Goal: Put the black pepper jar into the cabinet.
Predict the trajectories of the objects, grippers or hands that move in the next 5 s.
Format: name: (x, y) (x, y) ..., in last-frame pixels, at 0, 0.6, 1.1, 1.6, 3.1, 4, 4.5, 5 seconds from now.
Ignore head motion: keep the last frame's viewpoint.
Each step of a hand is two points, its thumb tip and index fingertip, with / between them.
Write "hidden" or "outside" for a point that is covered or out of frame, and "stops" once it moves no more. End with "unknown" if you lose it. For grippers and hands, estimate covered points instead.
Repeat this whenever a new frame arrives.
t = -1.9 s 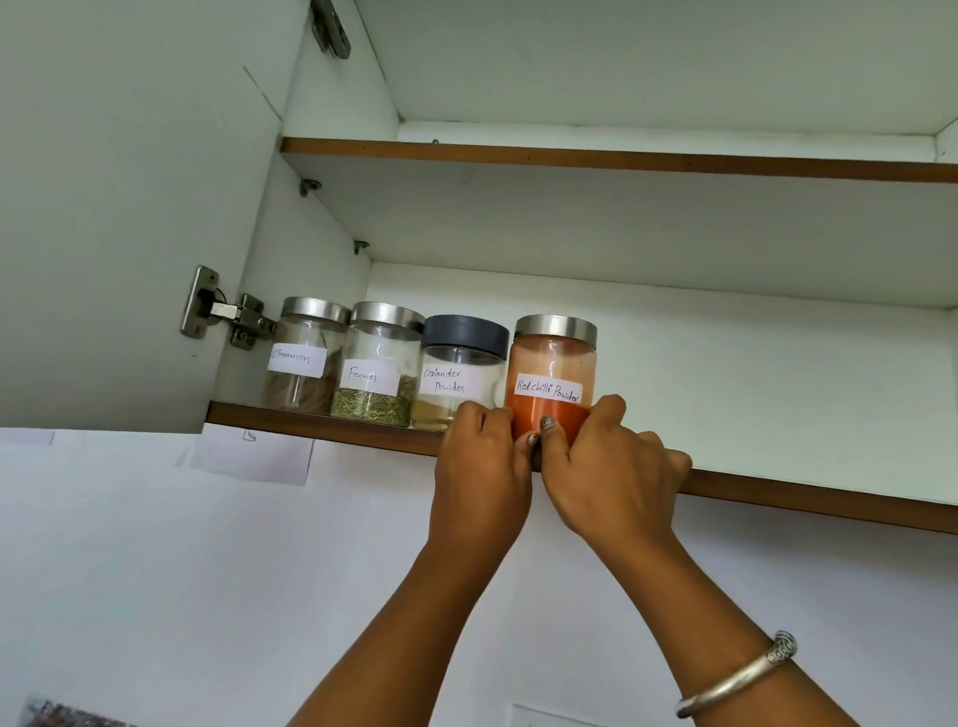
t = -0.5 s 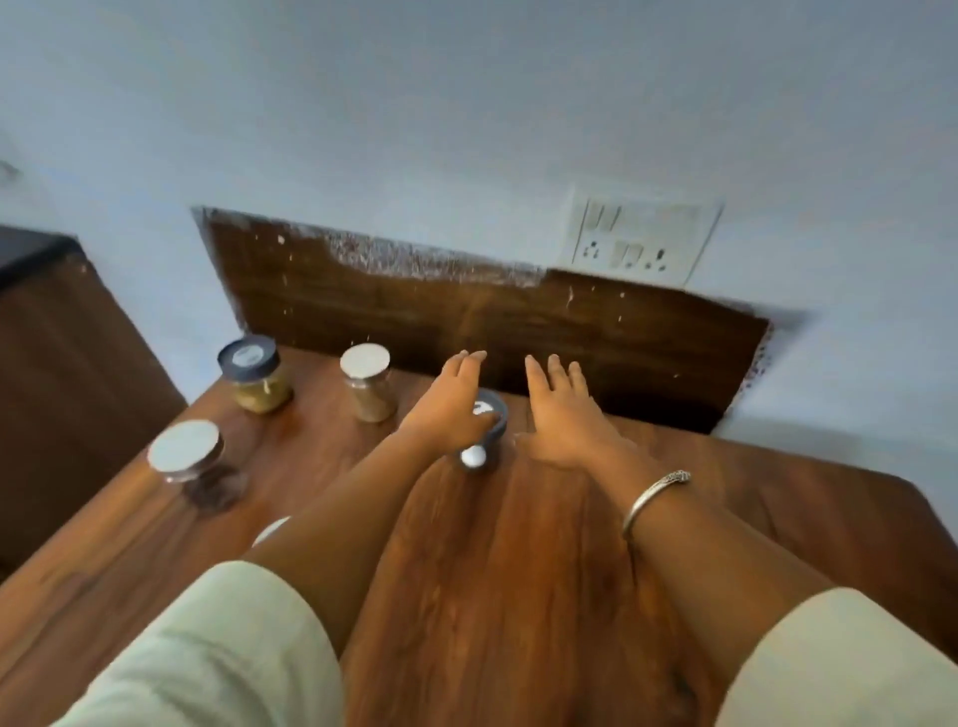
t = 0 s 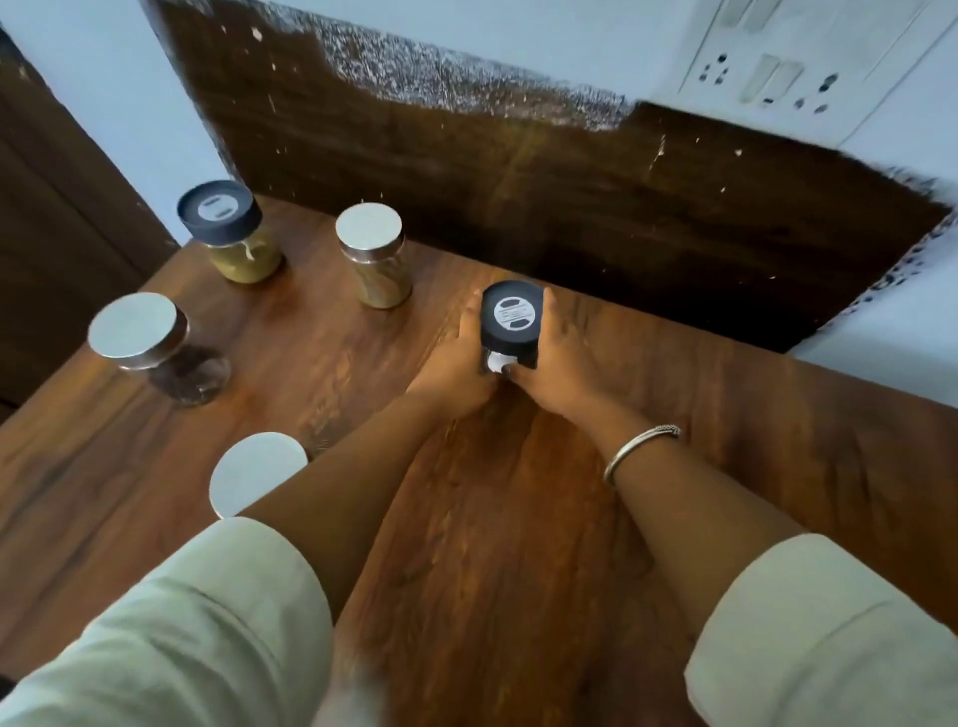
black pepper jar with dark grey lid: (510, 333) (548, 329) (706, 368) outside hidden hidden hidden hidden
left hand: (515, 365)/(471, 288) (568, 357)/(495, 267) (738, 408)/(604, 234) (875, 422)/(794, 225) unknown
right hand: (499, 364)/(550, 287) (526, 343)/(600, 276) (700, 378)/(734, 290) (883, 502)/outside unknown

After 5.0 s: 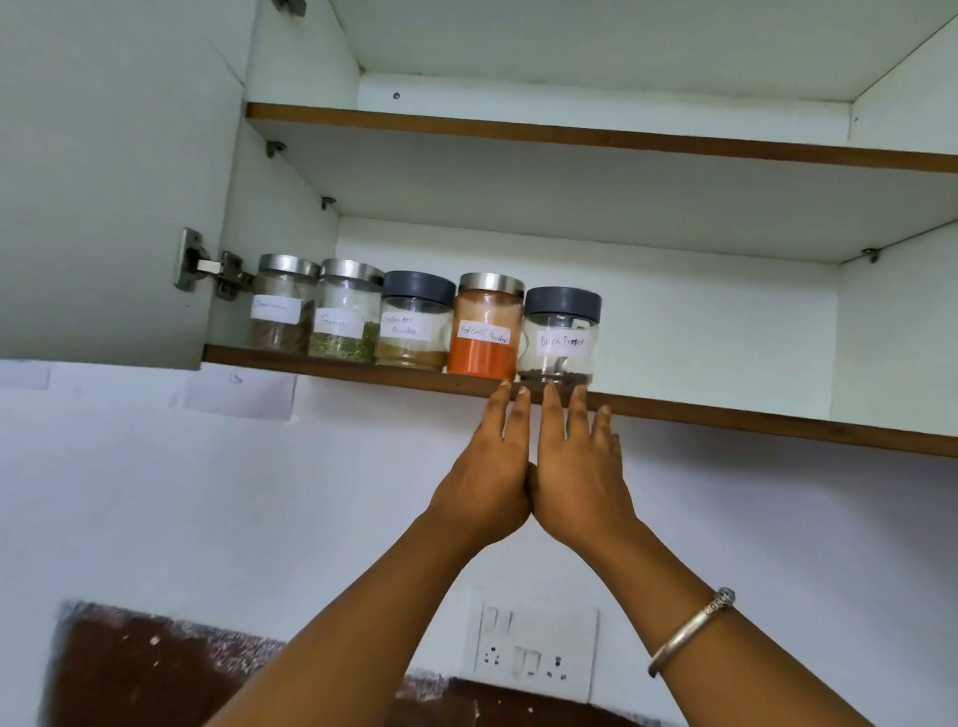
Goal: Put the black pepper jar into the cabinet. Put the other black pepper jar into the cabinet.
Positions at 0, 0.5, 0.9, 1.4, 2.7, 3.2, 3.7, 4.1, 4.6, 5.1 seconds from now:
black pepper jar with steel lid: outside outside outside outside outside outside outside (671, 584) (688, 345) (654, 336)
left hand: (533, 466)/(525, 377) outside/(253, 691) outside outside outside outside outside (675, 675)/(617, 553) (664, 408)/(636, 329) (639, 387)/(620, 338)
right hand: (522, 462)/(550, 379) outside/(277, 697) outside outside outside outside outside (656, 687)/(717, 575) (673, 410)/(727, 341) (661, 375)/(694, 340)

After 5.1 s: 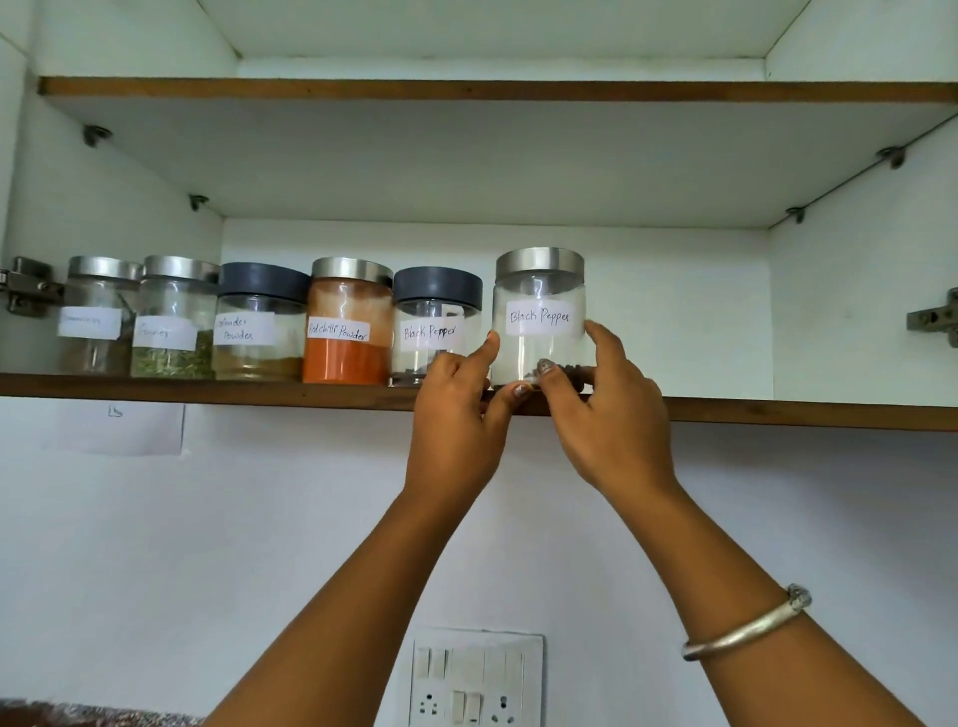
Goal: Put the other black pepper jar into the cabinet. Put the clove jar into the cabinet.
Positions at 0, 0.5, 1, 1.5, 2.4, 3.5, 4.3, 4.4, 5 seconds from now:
left hand: (518, 379)/(494, 323) (498, 375)/(483, 338) (488, 411)/(486, 345) (173, 697)/(196, 606) outside outside outside outside outside
right hand: (540, 363)/(582, 318) (521, 369)/(565, 356) (505, 407)/(580, 335) outside/(180, 625) outside outside outside outside outside

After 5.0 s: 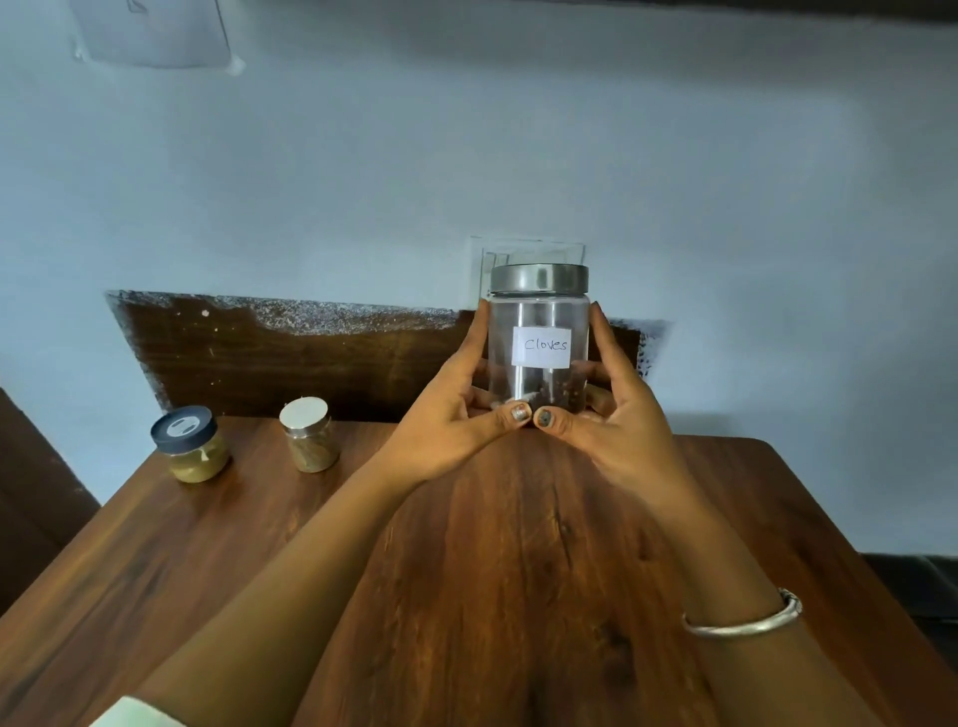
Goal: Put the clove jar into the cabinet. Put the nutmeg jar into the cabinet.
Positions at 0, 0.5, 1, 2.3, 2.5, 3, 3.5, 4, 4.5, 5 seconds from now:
cloves jar with steel lid: (539, 340) outside outside outside stops
cinnamon-labelled jar with steel lid: (308, 435) (308, 435) (308, 435) (308, 435) (308, 435) (308, 435) (308, 435) (306, 429) (311, 423) (360, 408)
left hand: (532, 409)/(484, 296) (743, 97)/outside outside outside outside (486, 186)/(499, 98) (254, 400)/(248, 352) (292, 454)/(283, 401) (307, 436)/(275, 384) (369, 410)/(316, 359)
right hand: (532, 414)/(596, 300) (733, 117)/outside outside outside outside (475, 165)/(462, 65) (248, 403)/(250, 345) (289, 448)/(291, 397) (292, 424)/(325, 387) (353, 396)/(380, 375)

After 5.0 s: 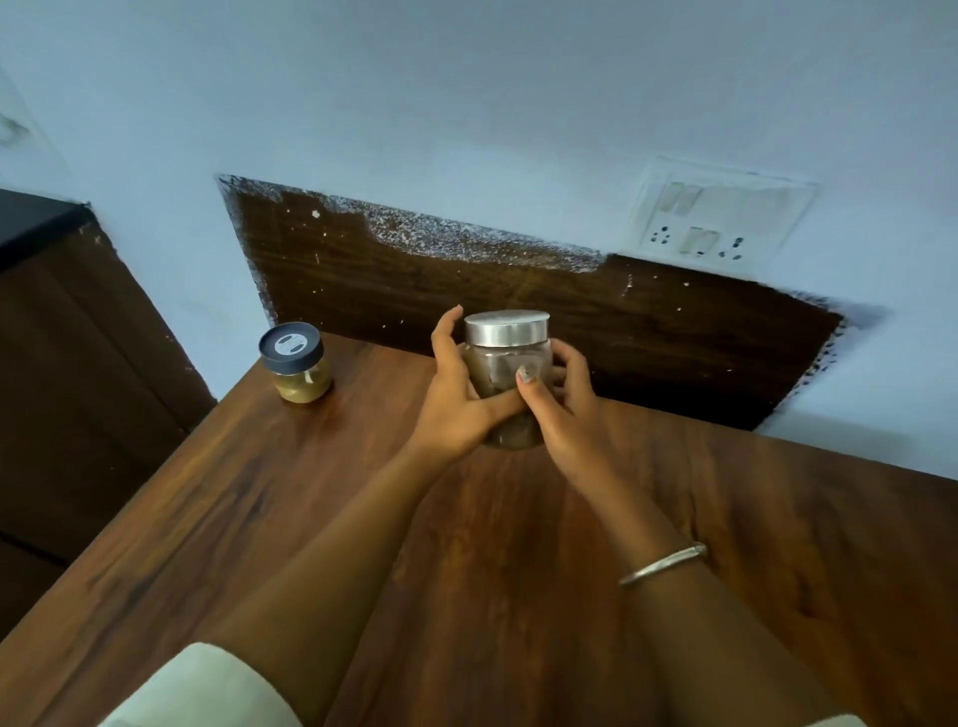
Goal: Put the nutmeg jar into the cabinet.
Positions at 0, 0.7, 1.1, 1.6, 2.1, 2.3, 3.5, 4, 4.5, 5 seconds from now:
cinnamon-labelled jar with steel lid: (509, 378) (681, 387) (744, 385) (778, 377) (873, 391) (902, 392) hidden hidden outside outside
left hand: (533, 392)/(465, 306) (690, 411)/(637, 335) (708, 404)/(661, 313) (745, 435)/(699, 316) (874, 499)/(786, 310) (880, 494)/(813, 311) unknown
right hand: (512, 368)/(538, 339) (679, 456)/(747, 352) (726, 457)/(812, 354) (766, 463)/(842, 350) (849, 503)/(939, 355) (889, 516)/outside unknown

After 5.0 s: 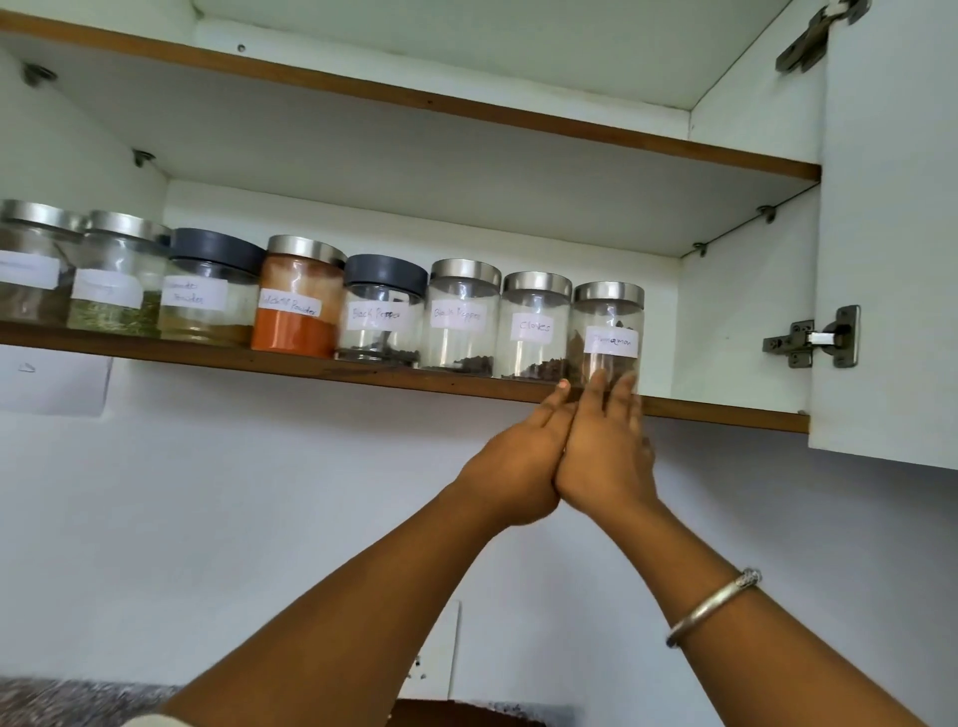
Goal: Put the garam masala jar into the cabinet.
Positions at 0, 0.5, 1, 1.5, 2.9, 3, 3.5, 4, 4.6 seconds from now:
left hand: (558, 472)/(581, 386) (248, 685)/(274, 551) outside outside outside outside outside outside outside
right hand: (557, 432)/(606, 363) (217, 658)/(277, 550) outside outside outside outside outside outside outside

